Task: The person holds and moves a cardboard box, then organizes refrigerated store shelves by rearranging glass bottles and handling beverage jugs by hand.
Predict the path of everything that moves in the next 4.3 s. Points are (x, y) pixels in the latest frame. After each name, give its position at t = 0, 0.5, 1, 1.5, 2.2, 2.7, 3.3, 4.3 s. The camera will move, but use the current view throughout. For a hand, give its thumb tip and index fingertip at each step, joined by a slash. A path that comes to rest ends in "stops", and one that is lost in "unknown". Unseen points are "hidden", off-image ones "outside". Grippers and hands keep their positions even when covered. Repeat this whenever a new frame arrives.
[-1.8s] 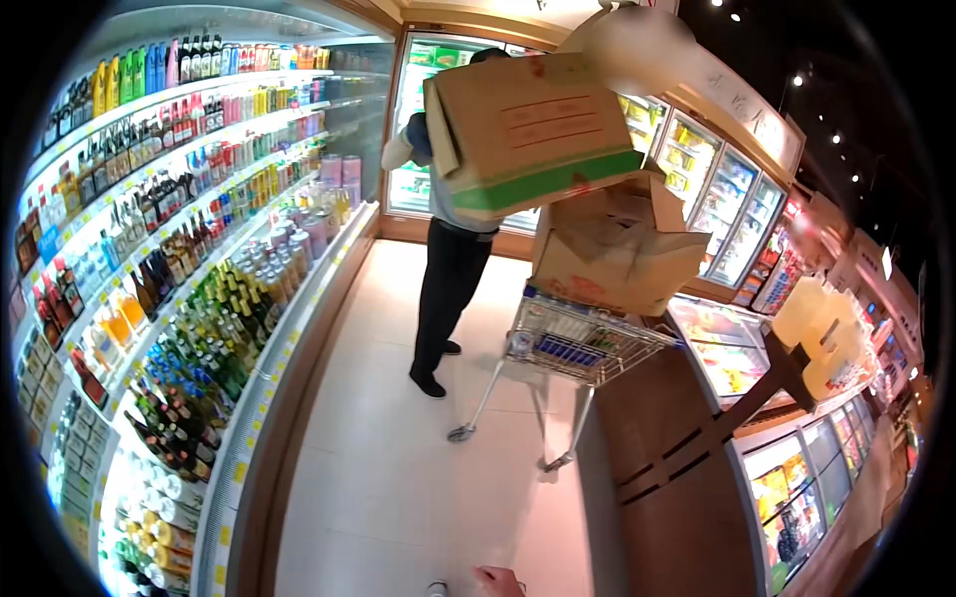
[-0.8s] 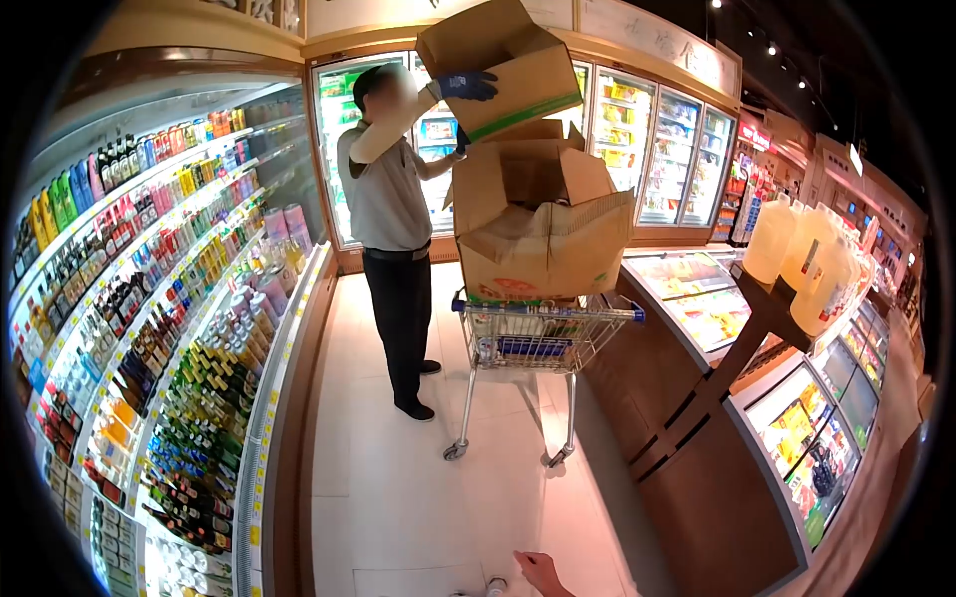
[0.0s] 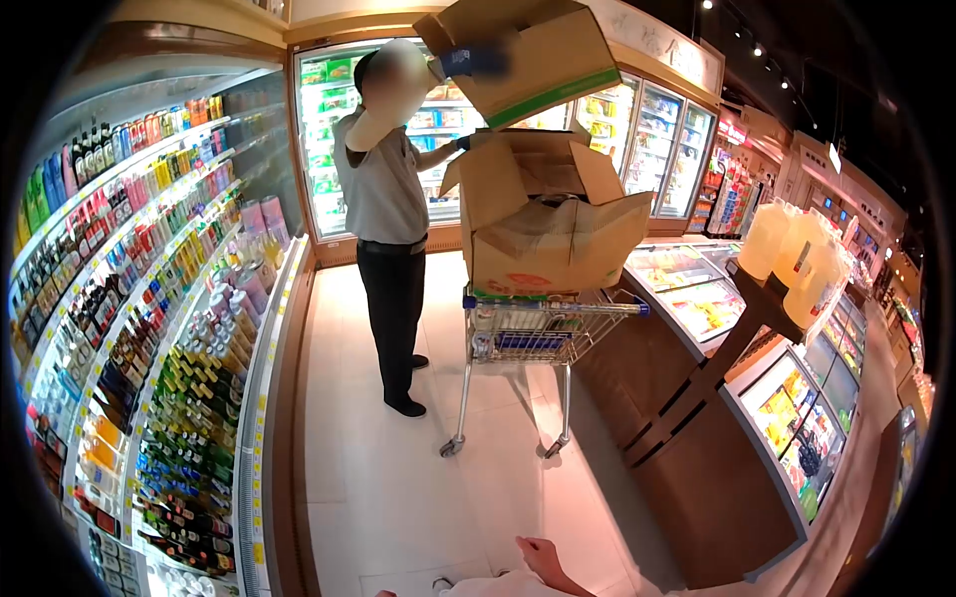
left hand: (405, 596)/outside (397, 591)/(392, 596) outside (240, 429)/(240, 445) (156, 345)/(154, 342) (93, 364)/(94, 363) (141, 351)/(115, 341) (178, 317)/(163, 309)
right hand: (519, 538)/(525, 555) (461, 542)/(469, 551) (408, 538)/(417, 547) (344, 461)/(359, 473) (263, 462)/(276, 469) (210, 439)/(217, 448) (224, 403)/(233, 413) (217, 390)/(224, 400)

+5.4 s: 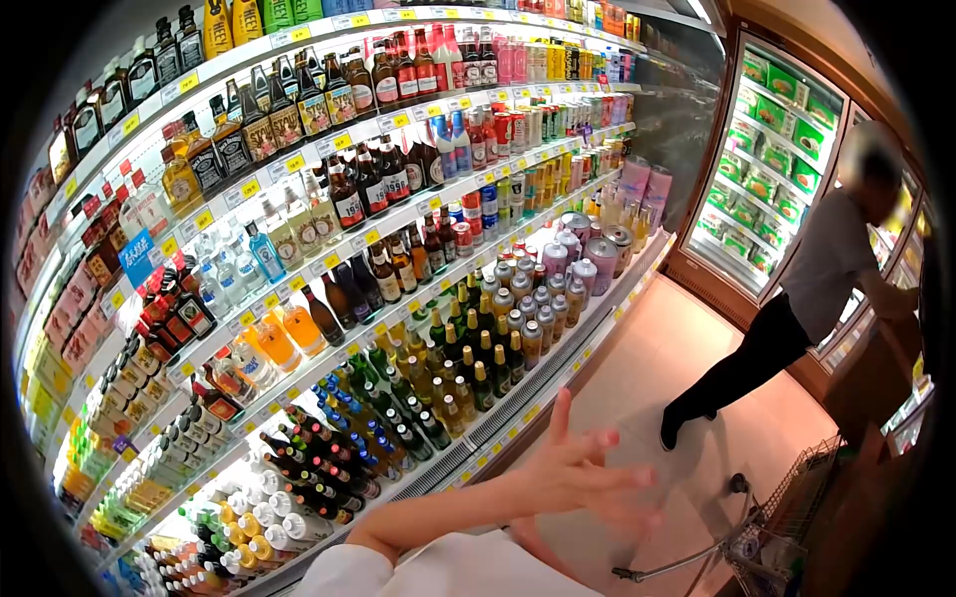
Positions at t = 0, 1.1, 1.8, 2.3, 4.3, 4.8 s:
left hand: (620, 484)/(658, 491) (433, 496)/(433, 477) (368, 369)/(362, 366) (375, 346)/(368, 345) (351, 375)/(342, 359) (351, 365)/(342, 361)
right hand: (501, 478)/(495, 487) (488, 473)/(494, 490) (444, 442)/(448, 454) (455, 463)/(460, 473) (439, 438)/(436, 444) (426, 442)/(429, 453)

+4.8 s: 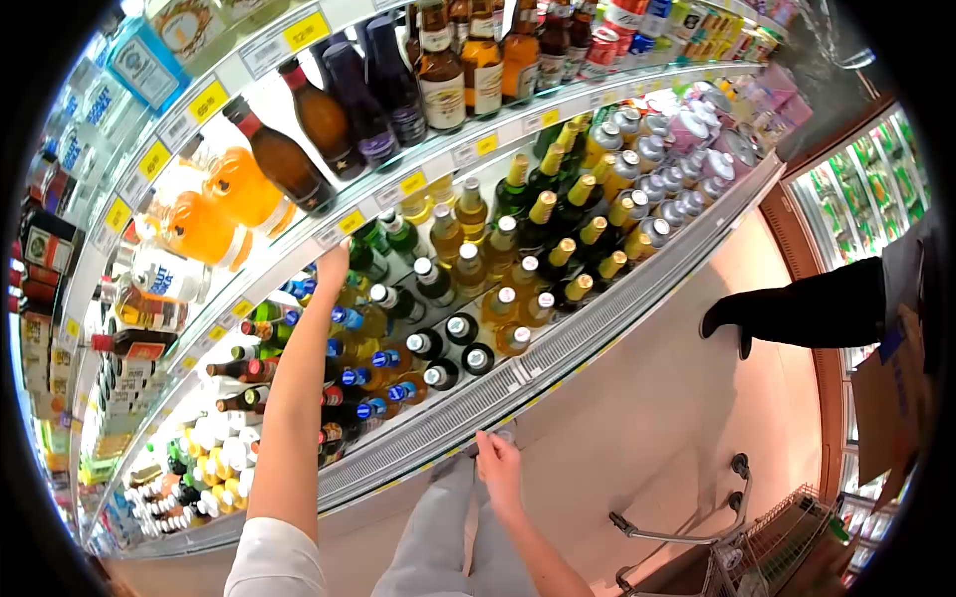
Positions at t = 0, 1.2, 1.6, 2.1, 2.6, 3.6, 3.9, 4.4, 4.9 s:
left hand: (349, 238)/(335, 227) (359, 250)/(349, 245) (334, 227)/(329, 225) (340, 221)/(336, 219) (349, 224)/(347, 223) (371, 211)/(365, 209) (373, 211)/(364, 213) (371, 223)/(368, 220) (423, 309)/(421, 292)
right hand: (481, 435)/(485, 459) (455, 426)/(464, 450) (455, 425)/(463, 450) (450, 412)/(457, 438) (436, 415)/(446, 439) (428, 412)/(441, 437) (430, 409)/(438, 435) (435, 410)/(445, 436) (463, 436)/(468, 459)

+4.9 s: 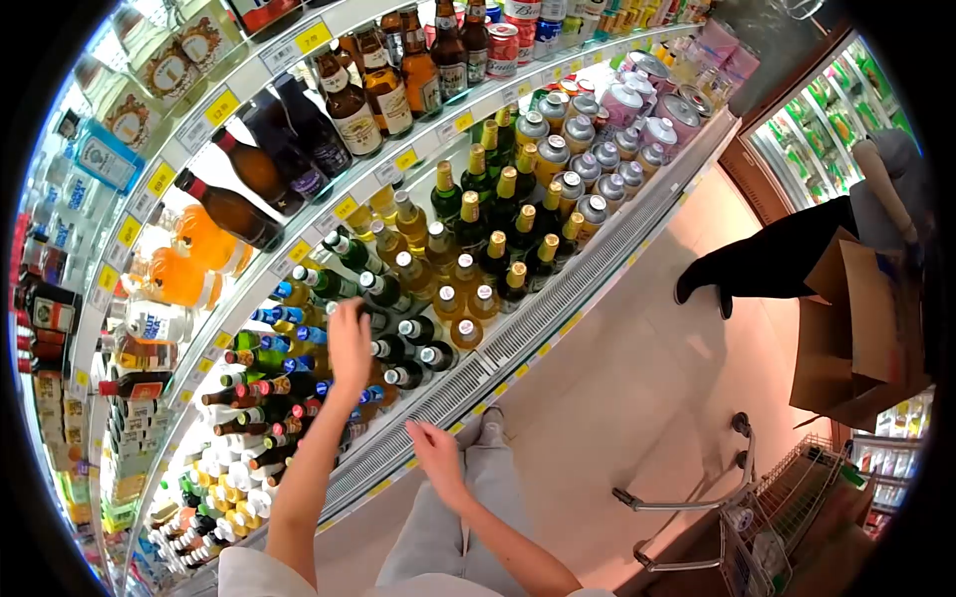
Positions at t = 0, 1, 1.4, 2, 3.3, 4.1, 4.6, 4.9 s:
left hand: (365, 317)/(360, 303) (497, 469)/(497, 455) (468, 470)/(473, 459) (373, 351)/(372, 342) (408, 326)/(404, 312) (438, 359)/(428, 351) (432, 360)/(435, 348) (431, 359)/(436, 342)
right hand: (412, 425)/(421, 445) (490, 436)/(484, 431) (461, 425)/(459, 428) (443, 363)/(440, 365) (470, 403)/(465, 406) (477, 402)/(472, 405) (482, 411)/(476, 415) (483, 412)/(477, 416)

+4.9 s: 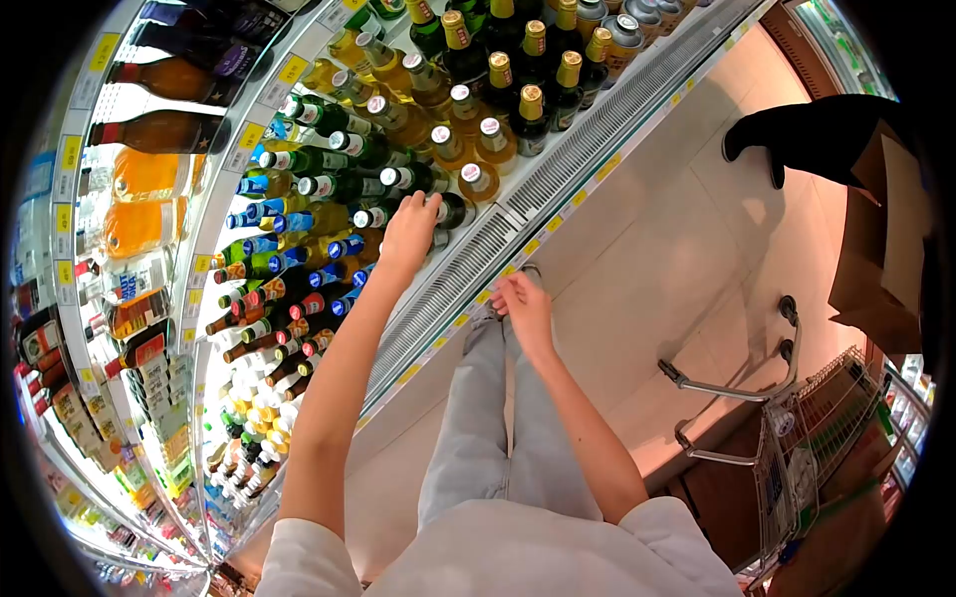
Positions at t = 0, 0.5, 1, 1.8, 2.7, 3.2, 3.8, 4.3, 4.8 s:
left hand: (432, 221)/(436, 199) (406, 249)/(389, 243) (407, 250)/(399, 239) (437, 228)/(425, 190) (449, 212)/(442, 178) (481, 183)/(472, 165) (478, 191)/(472, 167) (476, 193)/(473, 167) (488, 177)/(462, 147)
right hand: (503, 282)/(496, 287) (489, 286)/(484, 291) (485, 290)/(478, 295) (476, 285)/(472, 291) (497, 253)/(492, 257) (481, 139)/(491, 121) (485, 143)/(494, 128) (489, 145)/(497, 128) (492, 148)/(500, 123)

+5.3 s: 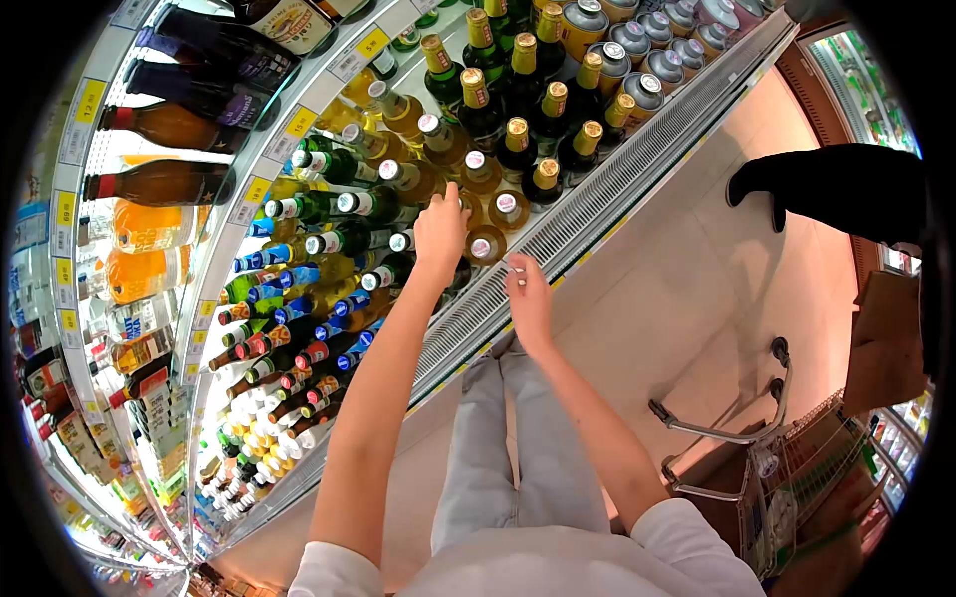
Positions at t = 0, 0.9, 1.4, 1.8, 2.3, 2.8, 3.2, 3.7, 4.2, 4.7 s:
left hand: (465, 213)/(450, 196) (460, 214)/(446, 192) (491, 272)/(485, 236) (490, 261)/(488, 246) (485, 258)/(484, 242) (495, 271)/(488, 234) (483, 405)/(479, 409) (398, 410)/(396, 424) (368, 350)/(351, 344) (368, 349)/(355, 346)
right hand: (513, 274)/(514, 259) (521, 298)/(518, 292) (523, 308)/(520, 301) (530, 324)/(527, 314) (529, 327)/(529, 320) (523, 332)/(523, 322) (509, 348)/(517, 351) (430, 370)/(451, 379) (362, 351)/(361, 327) (369, 342)/(369, 327)

